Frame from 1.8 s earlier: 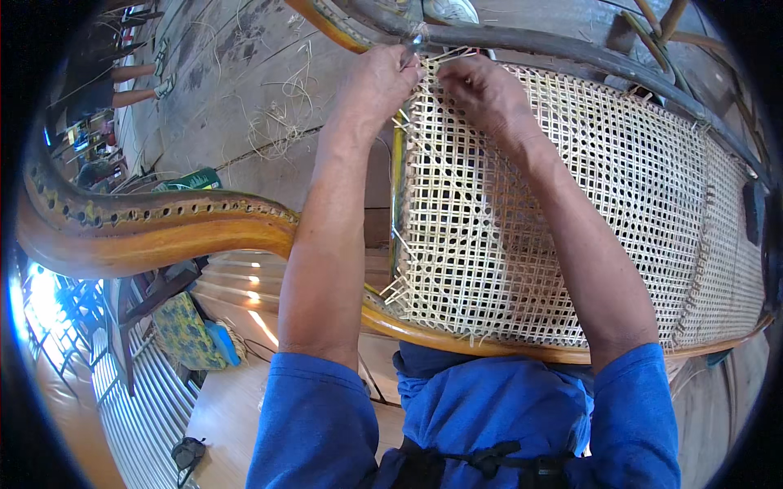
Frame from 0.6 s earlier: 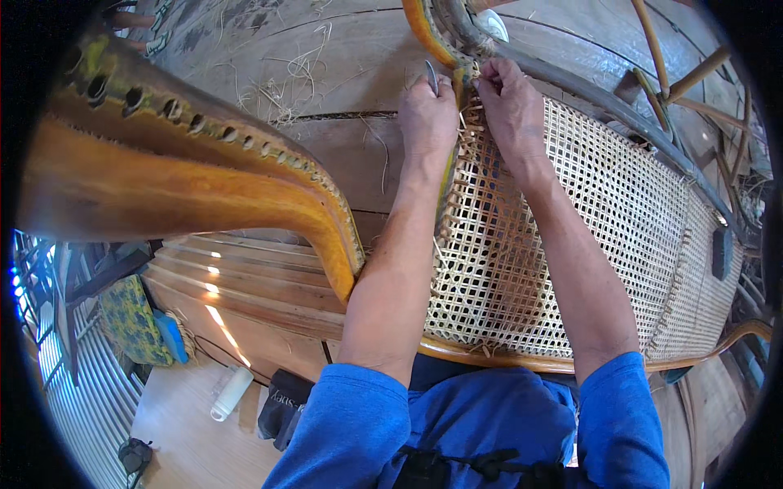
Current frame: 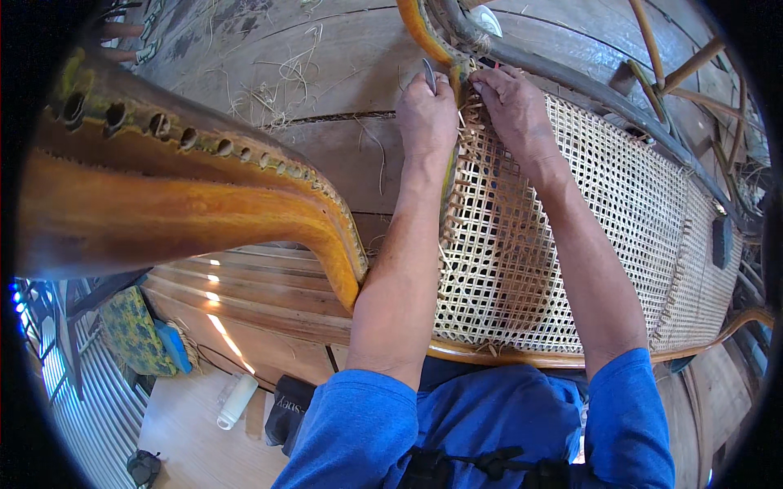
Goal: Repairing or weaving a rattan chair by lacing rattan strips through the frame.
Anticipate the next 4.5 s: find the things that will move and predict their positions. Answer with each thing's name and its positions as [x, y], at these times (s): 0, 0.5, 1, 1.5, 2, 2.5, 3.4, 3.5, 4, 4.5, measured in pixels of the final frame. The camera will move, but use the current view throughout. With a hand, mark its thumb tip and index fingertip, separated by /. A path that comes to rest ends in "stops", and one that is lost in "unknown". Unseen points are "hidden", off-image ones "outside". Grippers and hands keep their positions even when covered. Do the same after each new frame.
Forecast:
small knife with blue handle: [429, 77] [428, 77] [426, 79] [422, 77] hidden hidden [452, 50] [459, 51] [424, 74] [421, 74]
metal cutting pliers: hidden hidden hidden hidden [601, 401] [563, 380] [638, 365] [649, 310] [524, 89] [506, 76]
left hand: [443, 79]/[440, 87] [442, 78]/[439, 82] [437, 84]/[438, 84] [439, 76]/[438, 86] [421, 53]/[394, 55] [386, 66]/[369, 53] [458, 67]/[448, 64] [462, 63]/[451, 59] [441, 70]/[438, 80] [439, 70]/[439, 79]
right hand: [481, 84]/[475, 76] [478, 81]/[475, 70] [476, 82]/[472, 74] [484, 63]/[481, 59] [672, 354]/[669, 351] [561, 398]/[563, 394] [631, 378]/[615, 363] [644, 315]/[624, 306] [518, 100]/[541, 101] [503, 88]/[524, 80]

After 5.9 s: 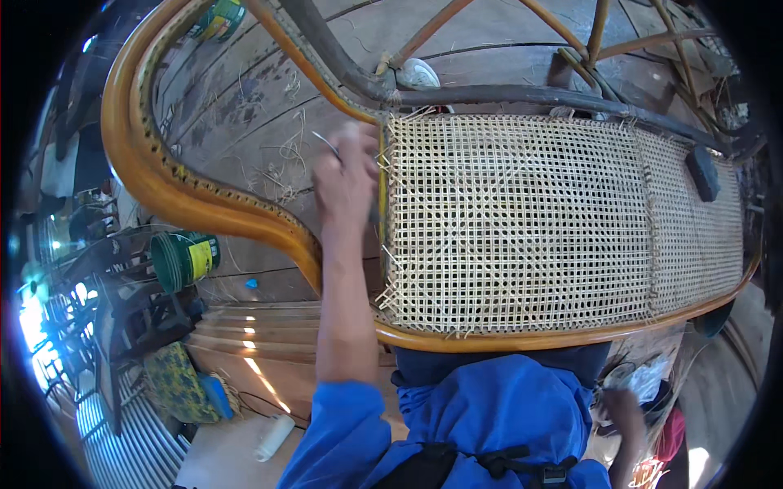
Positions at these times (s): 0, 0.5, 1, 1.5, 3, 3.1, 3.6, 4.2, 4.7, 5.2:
small knife with blue handle: [333, 150] [469, 149] [423, 136] [420, 142] [456, 109] [455, 107] [438, 88] [400, 89] [428, 104] [414, 132]
left hand: [362, 131]/[377, 141] [387, 126]/[386, 118] [377, 140]/[382, 126] [379, 141]/[381, 132] [382, 132]/[379, 135] [381, 130]/[377, 134] [353, 130]/[388, 142] [344, 127]/[391, 134] [384, 132]/[392, 140] [390, 140]/[395, 138]
right hand: [606, 394]/[608, 393] [464, 157]/[474, 180] [419, 136]/[430, 142] [426, 143]/[432, 151] [451, 108]/[449, 123] [452, 108]/[450, 121] [420, 95]/[425, 87] [386, 98]/[389, 90] [430, 115]/[433, 117] [428, 143]/[433, 134]

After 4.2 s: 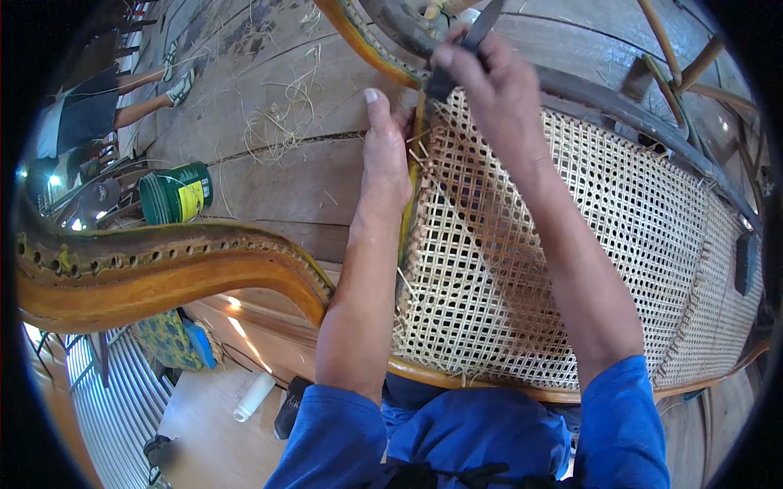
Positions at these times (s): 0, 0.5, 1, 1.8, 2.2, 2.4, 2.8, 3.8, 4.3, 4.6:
small knife with blue handle: [467, 46] [501, 77] [470, 109] [623, 277] [652, 335] [645, 353] [621, 374] [561, 395] [591, 437] [594, 406]
thin rattan strip: hidden hidden hidden hidden hidden hidden hidden [609, 395] [596, 447] [606, 416]
left hand: [369, 83]/[434, 100] [427, 99]/[435, 109] [433, 112]/[440, 108] [418, 91]/[434, 94] [367, 170]/[407, 172] [376, 179]/[404, 180] [431, 246]/[409, 200] [565, 407]/[560, 399] [603, 451]/[595, 443] [597, 424]/[593, 411]
right hand: [443, 56]/[449, 43] [502, 96]/[502, 96] [486, 130]/[495, 118] [490, 123]/[488, 120] [642, 326]/[646, 331] [665, 338]/[656, 333] [615, 384]/[614, 372] [621, 406]/[621, 400] [630, 445]/[635, 439] [614, 420]/[616, 415]

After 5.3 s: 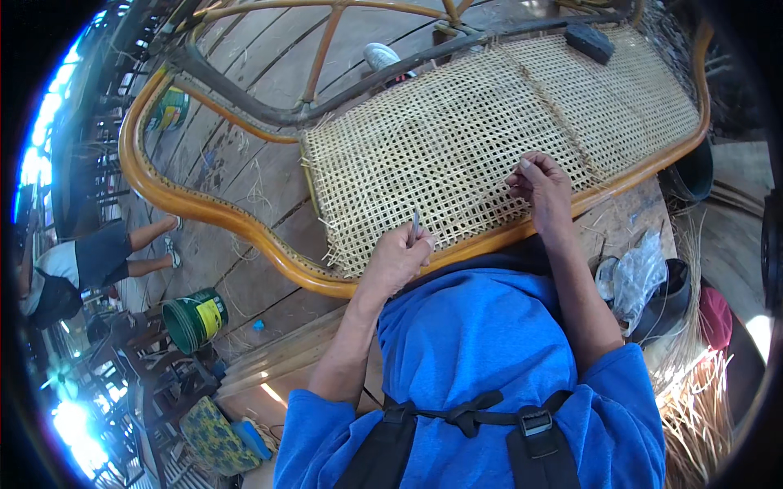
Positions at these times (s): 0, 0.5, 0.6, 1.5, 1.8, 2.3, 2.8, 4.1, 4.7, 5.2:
small knife with blue handle: [415, 232] [339, 203] [319, 195] [302, 178] [311, 151] [344, 117] [307, 109] [309, 96] [349, 110] [350, 113]
thin rattan strip: [475, 208] [385, 163] [362, 152] [342, 122] [362, 79] [363, 108] hidden hidden hidden hidden
left hand: [431, 239]/[431, 245] [348, 206]/[344, 213] [327, 194]/[323, 201] [314, 179]/[319, 186] [316, 151]/[316, 163] [329, 125]/[331, 128] [338, 109]/[341, 110] [345, 116]/[339, 115] [343, 122]/[332, 126] [347, 121]/[336, 127]
right hand: [524, 160]/[522, 158] [425, 106]/[427, 110] [397, 98]/[399, 100] [365, 103]/[366, 101] [383, 29]/[378, 37] [369, 108]/[371, 109] [375, 112]/[380, 114] [368, 107]/[368, 110] stops

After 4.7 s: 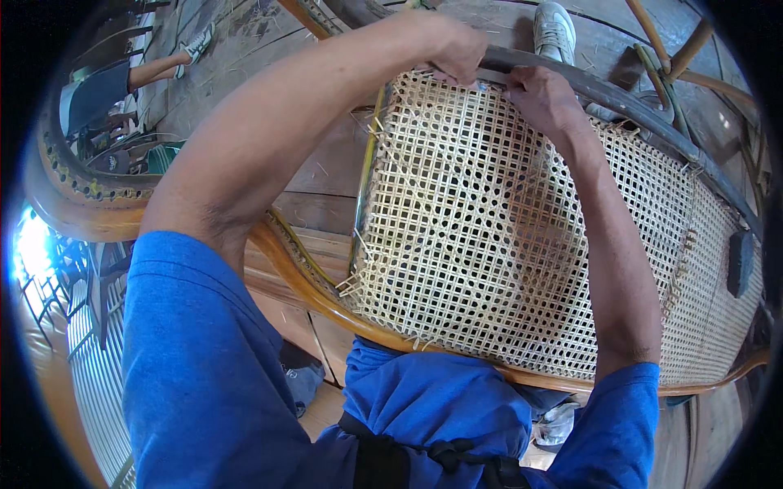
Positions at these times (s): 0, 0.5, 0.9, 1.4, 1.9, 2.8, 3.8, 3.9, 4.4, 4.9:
small knife with blue handle: [487, 76] [483, 75] [485, 75] [431, 23] [442, 26] hidden hidden hidden [469, 70] [476, 72]
left hand: [467, 85]/[446, 80] [472, 86]/[450, 76] [457, 73]/[450, 66] [480, 78]/[475, 67] [489, 78]/[488, 73] [490, 73]/[483, 59] [442, 95]/[441, 96] [452, 104]/[450, 104] [445, 104]/[439, 96] [462, 94]/[450, 88]
right hand: [508, 87]/[508, 79] [512, 88]/[513, 86] [510, 83]/[508, 80] [511, 83]/[508, 77] [507, 81]/[499, 70] [512, 76]/[502, 69] [500, 76]/[496, 71] [500, 73]/[497, 69] [498, 80]/[498, 78] [507, 77]/[497, 61]

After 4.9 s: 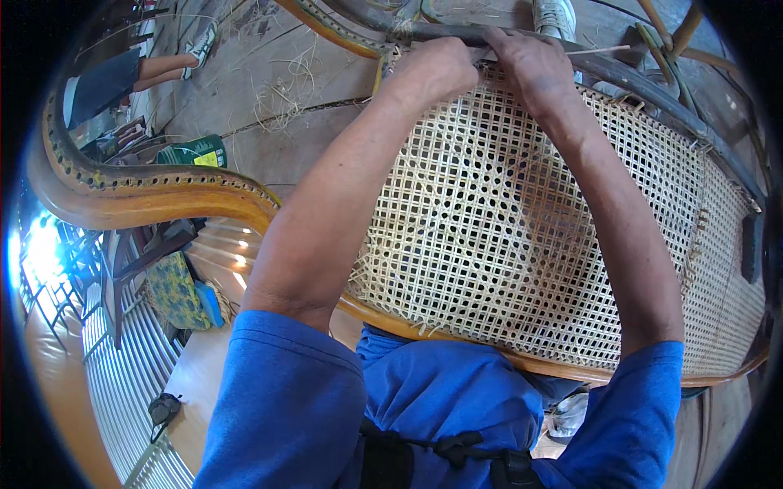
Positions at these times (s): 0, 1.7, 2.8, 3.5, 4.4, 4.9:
small knife with blue handle: [477, 54] [419, 52] [378, 56] [379, 35] [369, 35] [348, 40]
left hand: [463, 75]/[453, 71] [451, 64]/[439, 59] [409, 56]/[399, 53] [442, 66]/[440, 64] [438, 64]/[431, 52] [413, 56]/[414, 52]
right hand: [508, 56]/[496, 41] [494, 64]/[502, 69] [458, 70]/[466, 72] [485, 79]/[498, 83] [490, 71]/[481, 61] [483, 72]/[478, 62]

